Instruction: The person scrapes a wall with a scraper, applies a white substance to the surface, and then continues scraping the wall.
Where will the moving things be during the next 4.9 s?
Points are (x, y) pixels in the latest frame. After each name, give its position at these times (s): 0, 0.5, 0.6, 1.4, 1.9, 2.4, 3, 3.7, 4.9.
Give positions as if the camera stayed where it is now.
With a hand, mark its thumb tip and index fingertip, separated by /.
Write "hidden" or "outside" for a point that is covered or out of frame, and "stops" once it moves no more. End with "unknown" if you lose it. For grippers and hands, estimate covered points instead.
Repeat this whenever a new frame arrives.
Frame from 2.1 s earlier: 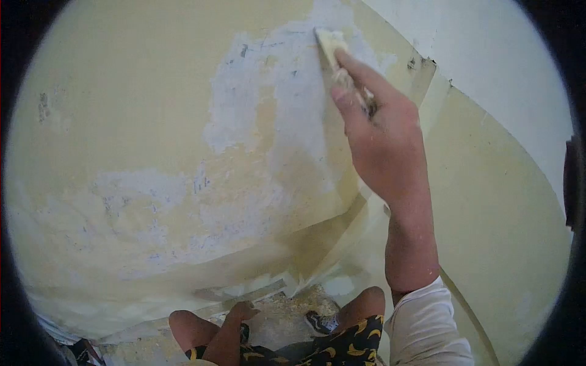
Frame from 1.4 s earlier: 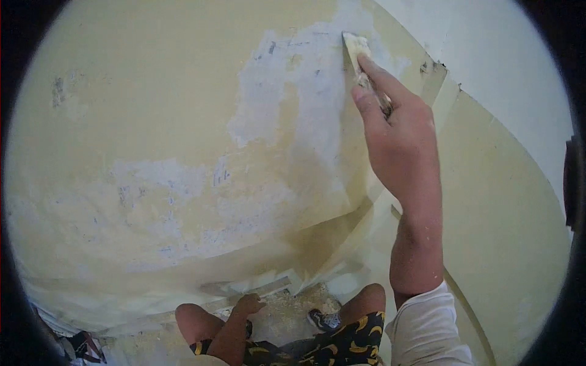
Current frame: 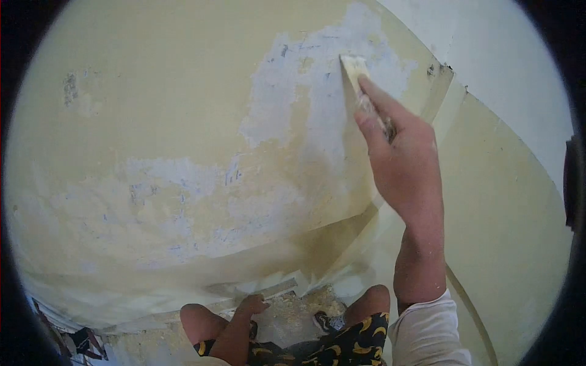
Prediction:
paint-covered metal scraper: (364, 97) (373, 90) (363, 105) (330, 122) (327, 113) (329, 112) (330, 111) (322, 116) (314, 147)
right hand: (364, 111)/(365, 83) (369, 112)/(373, 86) (366, 117)/(368, 89) (334, 142)/(335, 105) (328, 141)/(328, 103) (331, 138)/(333, 102) (329, 132)/(332, 96) (322, 133)/(325, 95) (316, 163)/(317, 126)

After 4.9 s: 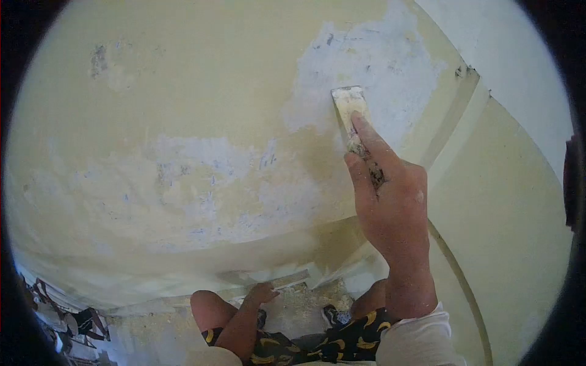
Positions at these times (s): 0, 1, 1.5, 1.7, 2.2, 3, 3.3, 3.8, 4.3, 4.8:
paint-covered metal scraper: (356, 137) (356, 141) (356, 145) (358, 142) (352, 155) (349, 179) (348, 174) (352, 169) (354, 168) (350, 170)
left hand: (280, 294)/(272, 288) (278, 296)/(271, 290) (278, 295)/(270, 289) (279, 297)/(270, 291) (280, 297)/(273, 292) (342, 191)/(365, 169) (353, 173)/(363, 158) (359, 164)/(367, 149) stops
right hand: (358, 154)/(360, 117) (355, 160)/(361, 122) (354, 170)/(357, 133) (355, 164)/(359, 127) (351, 170)/(354, 135) (356, 196)/(362, 165) (354, 198)/(356, 171) (350, 200)/(360, 173) (356, 198)/(365, 171) (350, 201)/(361, 173)

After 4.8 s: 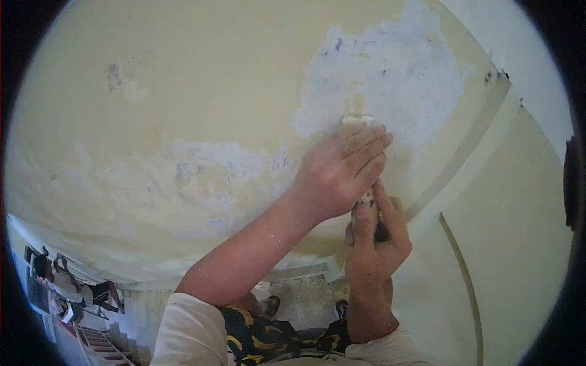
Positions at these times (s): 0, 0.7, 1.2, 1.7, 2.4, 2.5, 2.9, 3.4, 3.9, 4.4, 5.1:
paint-covered metal scraper: (363, 176) (375, 165) (373, 163) (373, 158) (384, 131) (382, 136) (348, 207) (349, 196) (342, 195) (344, 204) (338, 218)
left hand: (374, 169)/(380, 158) (385, 159)/(389, 150) (385, 159)/(390, 147) (381, 153)/(386, 142) (395, 118)/(400, 110) (392, 119)/(400, 109) (358, 200)/(363, 189) (360, 190)/(364, 182) (356, 186)/(355, 181) (356, 197)/(356, 190) (349, 213)/(346, 207)
right hand: (360, 206)/(375, 179) (374, 200)/(388, 174) (371, 200)/(385, 175) (367, 199)/(382, 170) (385, 169)/(397, 143) (384, 167)/(397, 141) (348, 232)/(360, 209) (341, 231)/(358, 205) (329, 233)/(347, 207) (334, 238)/(354, 213) (325, 252)/(344, 229)

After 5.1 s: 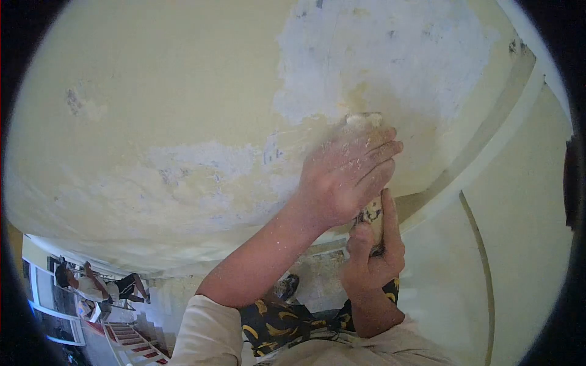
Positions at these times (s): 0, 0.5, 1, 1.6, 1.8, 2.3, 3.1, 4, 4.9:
paint-covered metal scraper: (369, 183) (393, 147) (395, 166) (412, 148) (410, 144) (402, 155) (406, 143) (379, 135) (382, 150)
left hand: (384, 176)/(380, 169) (410, 135)/(406, 130) (414, 150)/(410, 145) (428, 137)/(425, 129) (429, 126)/(424, 120) (425, 136)/(421, 129) (427, 130)/(424, 125) (396, 117)/(394, 116) (394, 139)/(392, 134)
right hand: (355, 227)/(376, 196) (384, 196)/(404, 162) (386, 208)/(404, 174) (398, 203)/(416, 165) (399, 196)/(422, 153) (401, 205)/(421, 161) (394, 200)/(418, 157) (368, 182)/(392, 145) (369, 195)/(389, 162)

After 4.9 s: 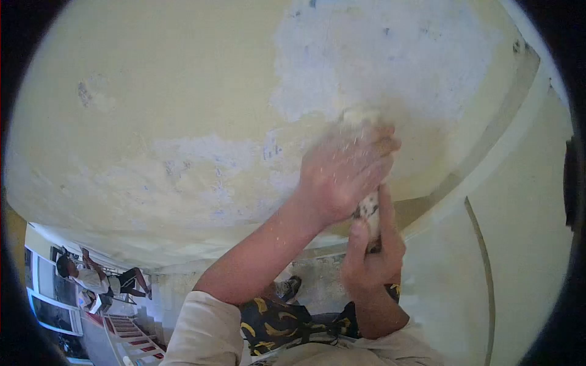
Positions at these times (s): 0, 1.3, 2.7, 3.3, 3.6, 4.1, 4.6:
paint-covered metal scraper: (366, 179) (361, 196) (345, 199) (349, 183) (348, 170) (371, 235) (361, 242)
left hand: (379, 169)/(378, 163) (376, 185)/(378, 177) (362, 188)/(364, 182) (358, 181)/(366, 169) (361, 158)/(363, 150) (362, 230)/(366, 218) (362, 240)/(365, 239)
right hand: (350, 224)/(374, 190) (348, 232)/(371, 202) (338, 237)/(360, 205) (335, 228)/(361, 196) (333, 212)/(358, 178) (365, 258)/(369, 245) (357, 263)/(363, 250)

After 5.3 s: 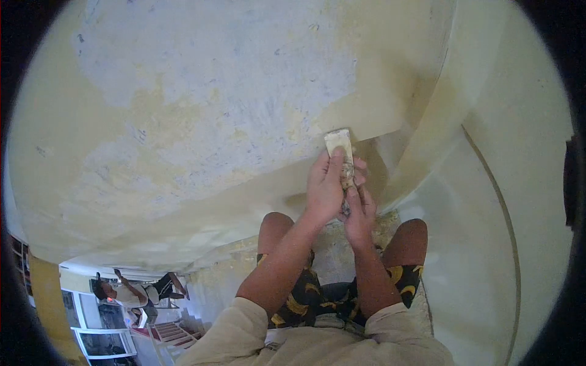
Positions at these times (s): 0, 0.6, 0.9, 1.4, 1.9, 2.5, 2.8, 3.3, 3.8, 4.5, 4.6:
paint-covered metal scraper: (344, 170) (350, 166) (350, 167) (354, 158) (348, 161) (352, 171) (337, 178) (336, 167) (337, 164) (341, 161) (336, 170)
left hand: (332, 149)/(350, 154) (345, 143)/(355, 159) (344, 143)/(357, 158) (346, 137)/(361, 151) (341, 134)/(359, 150) (324, 198)/(330, 185) (338, 191)/(355, 173) (346, 167)/(348, 160) stops
right hand: (350, 187)/(343, 186) (355, 184)/(347, 187) (357, 185)/(351, 192) (362, 179)/(352, 185) (357, 180)/(349, 187) (357, 188)/(354, 177) (347, 195)/(347, 181) (342, 188)/(346, 172) (342, 187)/(345, 170) (343, 185)/(347, 170) (341, 189)/(346, 173)

